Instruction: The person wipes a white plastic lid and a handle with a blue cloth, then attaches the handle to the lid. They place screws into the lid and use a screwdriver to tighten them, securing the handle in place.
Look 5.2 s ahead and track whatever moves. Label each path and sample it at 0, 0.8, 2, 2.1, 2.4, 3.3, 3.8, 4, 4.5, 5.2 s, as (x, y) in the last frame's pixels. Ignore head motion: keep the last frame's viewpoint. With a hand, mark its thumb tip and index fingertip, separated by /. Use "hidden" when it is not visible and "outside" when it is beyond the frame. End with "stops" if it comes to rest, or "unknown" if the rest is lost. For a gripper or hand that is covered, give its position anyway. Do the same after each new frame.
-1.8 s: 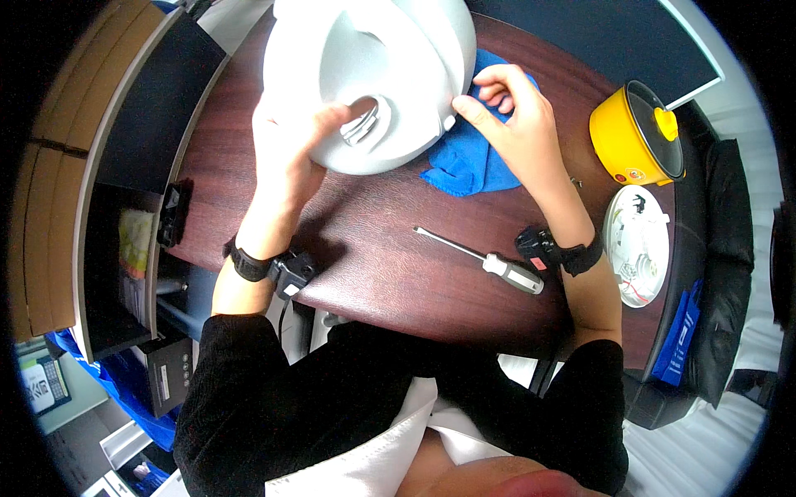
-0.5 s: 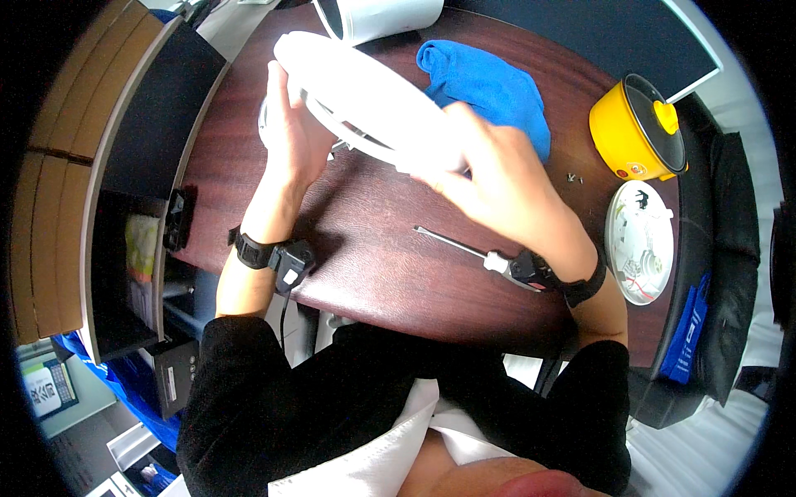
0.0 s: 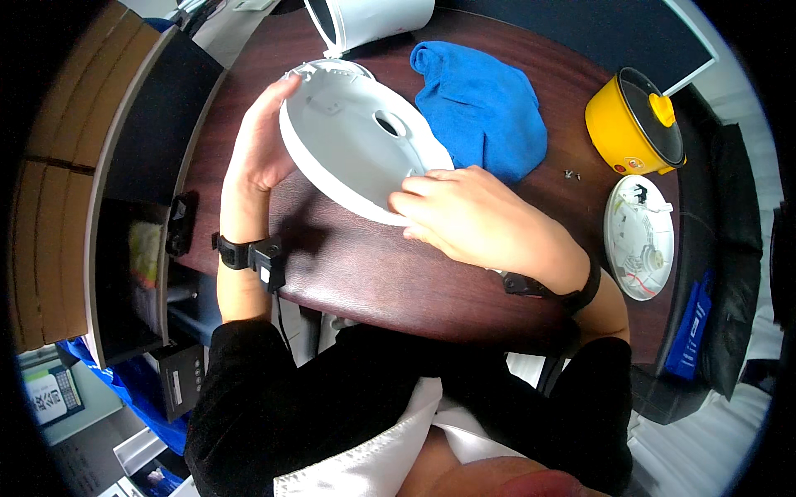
white plastic lid with handle: (363, 144) (361, 150) (388, 139) stops
blue cloth: (483, 109) (495, 67) (462, 45) stops
small metal screw: hidden hidden (573, 175) (573, 175) (547, 144) (372, 103) (367, 101) stops
left hand: (283, 75)/(334, 79) (302, 96)/(319, 100) (319, 92)/(330, 86) (322, 91)/(334, 86) (324, 93)/(338, 89) (334, 99)/(350, 92) (337, 100)/(351, 95) (336, 99)/(353, 92) stops
right hand: (411, 235)/(412, 214) (515, 22)/(516, 16) (573, 170)/(585, 172) (574, 171)/(585, 172) (548, 143)/(555, 142) (374, 100)/(378, 107) (379, 101)/(385, 98) stops

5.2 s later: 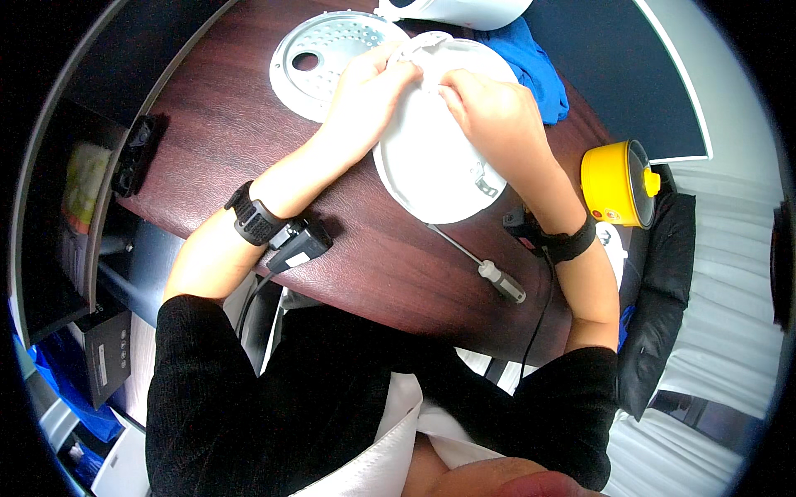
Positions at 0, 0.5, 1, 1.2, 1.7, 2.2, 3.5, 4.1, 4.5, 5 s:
small metal screw: hidden hidden hidden hidden hidden hidden (562, 196) (441, 110) (435, 100) (431, 96)
right hand: (442, 93)/(447, 86) (441, 87)/(454, 86) (440, 89)/(450, 84) (438, 84)/(452, 84) (441, 90)/(449, 82) (455, 84)/(460, 99) (565, 198)/(568, 194) (437, 103)/(432, 106) (435, 98)/(428, 106) (430, 96)/(429, 105)

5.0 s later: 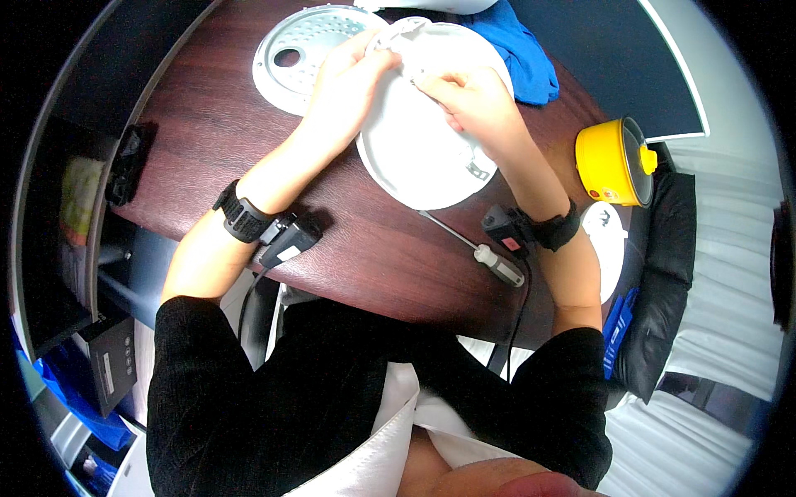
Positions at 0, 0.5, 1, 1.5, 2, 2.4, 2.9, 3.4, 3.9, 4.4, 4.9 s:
right hand: (413, 83)/(413, 91) (416, 83)/(426, 88) (415, 81)/(419, 86) (417, 86)/(427, 79) (418, 89)/(427, 82) (416, 84)/(429, 82) (426, 85)/(428, 75) (416, 82)/(428, 81) (414, 83)/(421, 76) (415, 84)/(428, 81) (412, 77)/(415, 100)

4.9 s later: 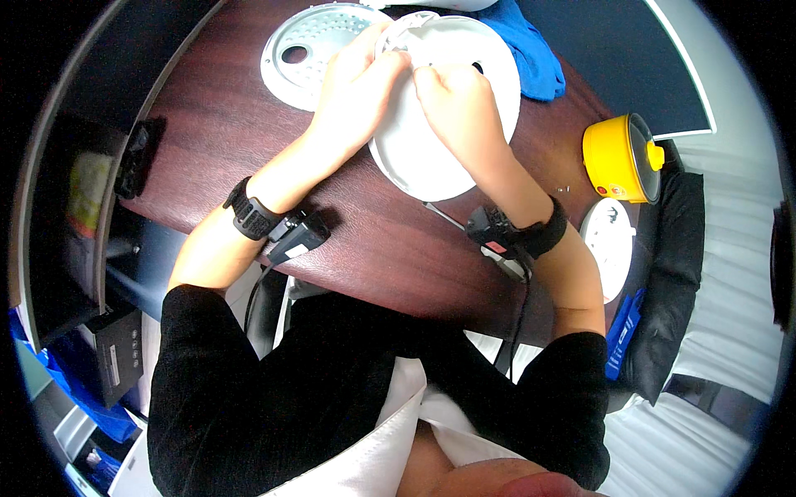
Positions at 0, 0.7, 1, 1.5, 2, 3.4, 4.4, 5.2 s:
small metal screw: hidden hidden hidden hidden hidden (564, 187) (533, 155) (480, 134)
left hand: (402, 54)/(412, 35) (400, 50)/(412, 35) (403, 52)/(412, 36) (408, 54)/(418, 34) (403, 53)/(413, 36) (393, 65)/(389, 34) (384, 46)/(389, 28) (385, 45)/(383, 26)
right hand: (417, 72)/(420, 94) (422, 83)/(430, 72) (419, 80)/(440, 81) (428, 81)/(438, 79) (422, 80)/(435, 78) (571, 185)/(576, 185) (536, 155)/(539, 163) (476, 141)/(475, 138)

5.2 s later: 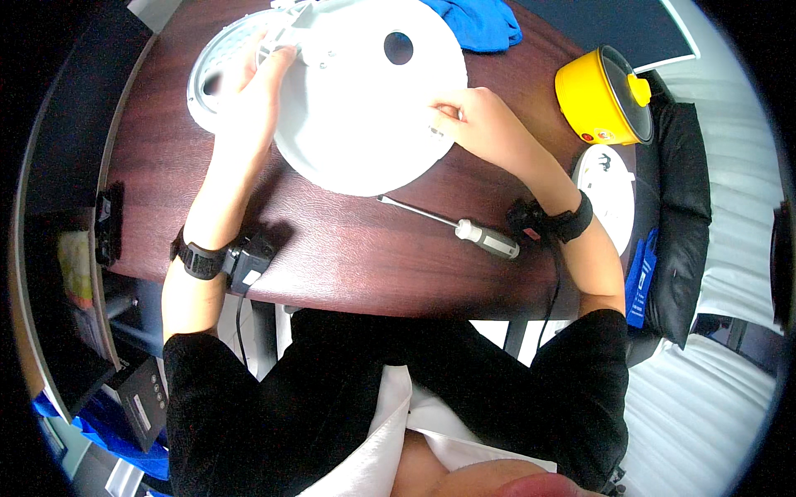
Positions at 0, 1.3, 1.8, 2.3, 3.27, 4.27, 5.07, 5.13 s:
left hand: (287, 46)/(286, 26) (297, 48)/(303, 32) (298, 48)/(302, 29) (298, 48)/(301, 28) (299, 50)/(304, 29) (295, 50)/(299, 30) stops
right hand: (427, 115)/(426, 112) (429, 116)/(437, 113) (430, 110)/(441, 110) (428, 114)/(440, 116) (430, 115)/(442, 119) (429, 109)/(441, 112) (539, 142)/(546, 141) (538, 140)/(547, 141)

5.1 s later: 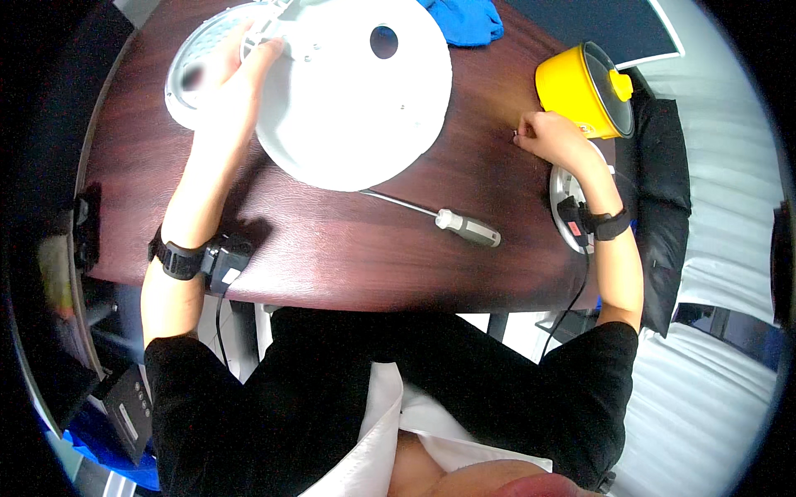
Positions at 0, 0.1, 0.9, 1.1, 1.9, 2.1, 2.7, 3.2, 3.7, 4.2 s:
small metal screw: (515, 133) (514, 135) (513, 130) (484, 114) (398, 147) (395, 147) (398, 148) (401, 134) (404, 120) (401, 118)
left hand: (276, 38)/(284, 20) (278, 37)/(285, 19) (280, 41)/(284, 22) (277, 41)/(281, 20) (284, 39)/(293, 9) (285, 40)/(291, 10) (285, 40)/(293, 11) (287, 41)/(299, 11) (286, 40)/(292, 9) (284, 45)/(287, 15)
right hand: (520, 136)/(527, 135) (520, 134)/(528, 135) (513, 133)/(525, 138) (490, 118)/(494, 117) (405, 146)/(412, 141) (401, 146)/(407, 141) (401, 152)/(408, 141) (398, 150)/(407, 146) (413, 122)/(417, 118) (411, 120)/(413, 115)

